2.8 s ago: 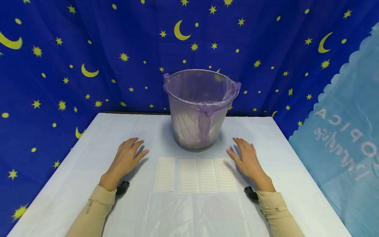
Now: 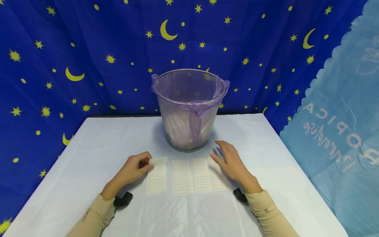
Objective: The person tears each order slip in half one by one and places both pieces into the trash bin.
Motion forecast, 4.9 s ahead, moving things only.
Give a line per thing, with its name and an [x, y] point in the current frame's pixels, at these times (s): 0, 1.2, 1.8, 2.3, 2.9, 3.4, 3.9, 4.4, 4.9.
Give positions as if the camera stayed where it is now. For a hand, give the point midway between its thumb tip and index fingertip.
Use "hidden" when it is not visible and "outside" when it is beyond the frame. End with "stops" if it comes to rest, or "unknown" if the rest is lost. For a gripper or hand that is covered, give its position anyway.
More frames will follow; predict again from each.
white paper order slip: [158, 175] [166, 154] [179, 159] [192, 166] [192, 180] [192, 183] [192, 184] [191, 180] [194, 170]
left hand: [151, 166] [161, 159] [163, 166] [176, 173] [185, 173] [186, 175] [187, 176] [189, 171] [191, 160]

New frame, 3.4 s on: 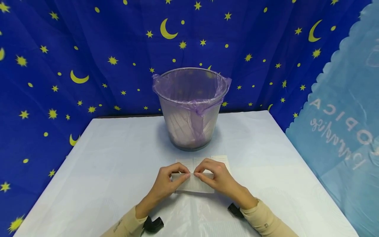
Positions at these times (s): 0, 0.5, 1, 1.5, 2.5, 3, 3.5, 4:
white paper order slip: [194, 182] [193, 183] [193, 179] [195, 169] [197, 144] [198, 131] [199, 115] [196, 97]
left hand: [188, 175] [189, 176] [191, 170] [193, 159] [194, 134] [195, 119] [196, 104] [194, 83]
right hand: [193, 175] [192, 176] [193, 171] [194, 161] [197, 136] [199, 121] [200, 106] [198, 84]

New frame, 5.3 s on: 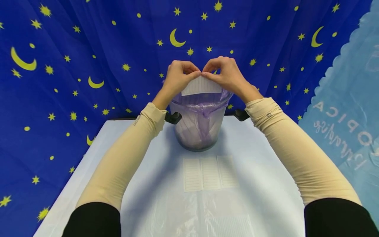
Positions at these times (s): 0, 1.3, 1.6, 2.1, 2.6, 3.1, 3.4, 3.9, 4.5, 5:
white paper order slip: [201, 85] [201, 88] [190, 92] [185, 85] hidden hidden hidden hidden hidden hidden
left hand: [199, 72] [196, 79] [194, 77] [185, 69] [173, 72] [154, 79] [154, 88] [159, 103] [163, 121] [163, 130]
right hand: [201, 73] [201, 71] [208, 68] [221, 60] [230, 66] [245, 77] [243, 85] [238, 107] [233, 126] [233, 133]

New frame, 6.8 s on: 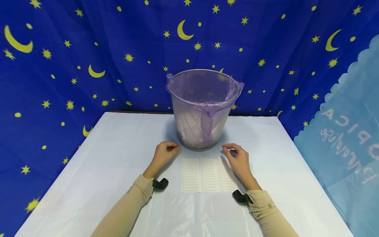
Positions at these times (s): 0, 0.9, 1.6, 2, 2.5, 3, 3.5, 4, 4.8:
white paper order slip: [191, 174] [191, 174] [191, 175] [194, 175] [195, 165] [200, 149] [211, 158] [206, 167] [204, 173]
left hand: [178, 148] [190, 167] [186, 165] [183, 162] [182, 156] [183, 150] [195, 160] [199, 160] [202, 164]
right hand: [222, 148] [221, 148] [221, 149] [222, 149] [221, 149] [214, 151] [214, 153] [208, 161] [203, 167]

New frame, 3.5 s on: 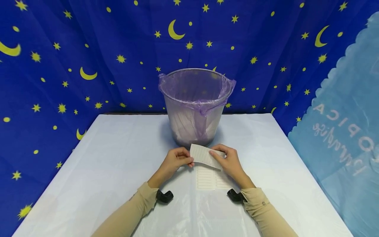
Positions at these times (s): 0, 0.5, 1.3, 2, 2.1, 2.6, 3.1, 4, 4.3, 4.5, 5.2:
white paper order slip: [206, 157] [201, 166] [199, 172] [198, 171] [198, 171] [197, 166] [196, 162] [199, 142] [200, 136] [200, 132] [201, 120]
left hand: [190, 159] [194, 159] [197, 163] [196, 163] [196, 163] [196, 159] [194, 154] [197, 133] [198, 127] [198, 123] [200, 109]
right hand: [209, 152] [202, 160] [198, 165] [197, 165] [198, 165] [198, 160] [196, 156] [199, 135] [200, 129] [201, 125] [203, 110]

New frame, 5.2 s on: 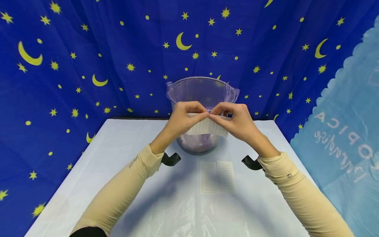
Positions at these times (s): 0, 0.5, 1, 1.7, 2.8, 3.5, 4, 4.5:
white paper order slip: [208, 125] [211, 112] [211, 97] [209, 80] [206, 77] [204, 81] [190, 80] [188, 105]
left hand: [207, 115] [209, 100] [210, 84] [207, 68] [204, 66] [200, 73] [194, 70] [187, 69]
right hand: [209, 116] [212, 102] [212, 86] [210, 68] [208, 64] [206, 64] [217, 64] [222, 72]

